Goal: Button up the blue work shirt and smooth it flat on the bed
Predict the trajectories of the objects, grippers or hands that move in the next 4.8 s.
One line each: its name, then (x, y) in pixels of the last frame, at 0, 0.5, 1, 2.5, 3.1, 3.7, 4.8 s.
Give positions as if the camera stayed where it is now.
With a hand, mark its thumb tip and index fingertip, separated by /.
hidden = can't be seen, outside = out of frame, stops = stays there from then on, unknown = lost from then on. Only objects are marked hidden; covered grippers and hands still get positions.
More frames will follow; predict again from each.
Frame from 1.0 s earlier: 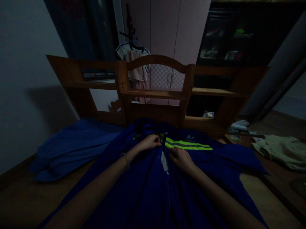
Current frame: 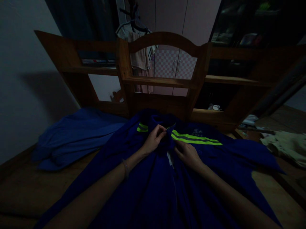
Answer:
left hand: (166, 132)/(166, 132) (170, 142)/(172, 141) (172, 142)/(175, 140) (171, 140)/(169, 138) (175, 143)/(174, 140) stops
right hand: (176, 147)/(172, 140) (177, 144)/(172, 142) (177, 142)/(177, 142) (177, 144)/(175, 141) (179, 141)/(178, 143) (180, 142)/(179, 144) (178, 144)/(178, 144)

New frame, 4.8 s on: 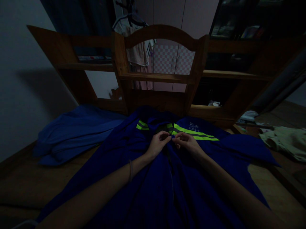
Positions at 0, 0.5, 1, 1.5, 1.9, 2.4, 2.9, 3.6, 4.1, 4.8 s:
left hand: (172, 137)/(170, 136) (173, 138)/(170, 137) (171, 138)/(171, 133) (170, 139)/(172, 133) (173, 142)/(178, 140) (177, 142)/(176, 138) (175, 138)/(175, 139) (174, 139)/(170, 134) (158, 128)/(156, 119) (165, 145)/(165, 142)
right hand: (175, 139)/(175, 139) (174, 140)/(175, 139) (173, 140)/(175, 139) (180, 131)/(176, 139) (178, 133)/(178, 141) (182, 132)/(182, 144) (182, 133)/(181, 143) (177, 137)/(180, 142) (181, 124)/(182, 130) (178, 138)/(176, 136)

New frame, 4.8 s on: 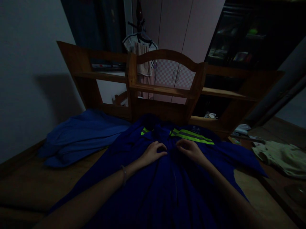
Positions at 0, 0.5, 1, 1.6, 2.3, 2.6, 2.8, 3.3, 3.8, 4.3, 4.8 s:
right hand: (179, 147)/(177, 146) (182, 159)/(177, 162) (180, 157)/(173, 153) (173, 155)/(171, 153) (172, 156)/(172, 155) (172, 154)/(173, 153) (174, 153)/(173, 154) (172, 158)/(172, 158) (173, 153)/(173, 153) (174, 154)/(174, 157) (173, 155)/(173, 157)

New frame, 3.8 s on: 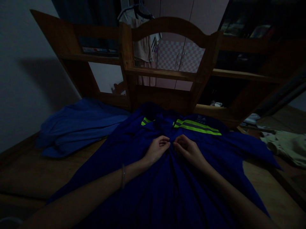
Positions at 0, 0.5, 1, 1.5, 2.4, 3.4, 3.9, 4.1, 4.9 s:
left hand: (172, 144)/(171, 140) (174, 145)/(173, 141) (172, 147)/(173, 142) (172, 147)/(172, 144) (174, 153)/(172, 146) (174, 149)/(174, 146) (173, 147)/(174, 145) (173, 147)/(173, 145) (170, 146)/(170, 144)
right hand: (176, 143)/(176, 144) (177, 145)/(177, 147) (176, 145)/(176, 148) (177, 145)/(176, 148) (176, 148)/(176, 151) (177, 145)/(176, 148) (177, 147)/(176, 147) (177, 147)/(176, 149) (180, 138)/(180, 146)

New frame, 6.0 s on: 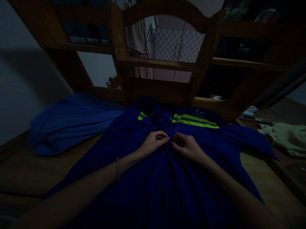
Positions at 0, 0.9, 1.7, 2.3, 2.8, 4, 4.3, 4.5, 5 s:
left hand: (170, 139)/(169, 139) (167, 140)/(167, 141) (168, 141)/(167, 142) (171, 144)/(174, 137) (171, 146)/(172, 135) (170, 145)/(173, 141) (169, 144)/(173, 142) stops

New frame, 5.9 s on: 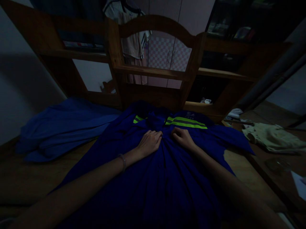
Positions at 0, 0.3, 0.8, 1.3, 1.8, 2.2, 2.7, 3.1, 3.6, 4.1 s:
blue work shirt with neon stripes: (163, 159) (162, 154) (161, 157) (162, 159) (163, 158) (164, 159) (164, 158) (166, 155) (165, 148) (165, 152)
left hand: (162, 137)/(162, 137) (161, 126)/(163, 126) (169, 141)/(169, 130) (164, 162)/(164, 154) (167, 158)/(166, 157) (171, 140)/(167, 140) (168, 149)/(166, 146) (167, 150)/(166, 147) (165, 148)/(166, 147) (167, 145)/(166, 147)
right hand: (175, 135)/(173, 136) (175, 128)/(175, 127) (201, 154)/(198, 142) (201, 142)/(197, 133) (185, 165)/(176, 163) (184, 168)/(177, 164) (182, 168)/(174, 163) (181, 146)/(178, 145) (170, 147)/(170, 147) (169, 150)/(170, 148)

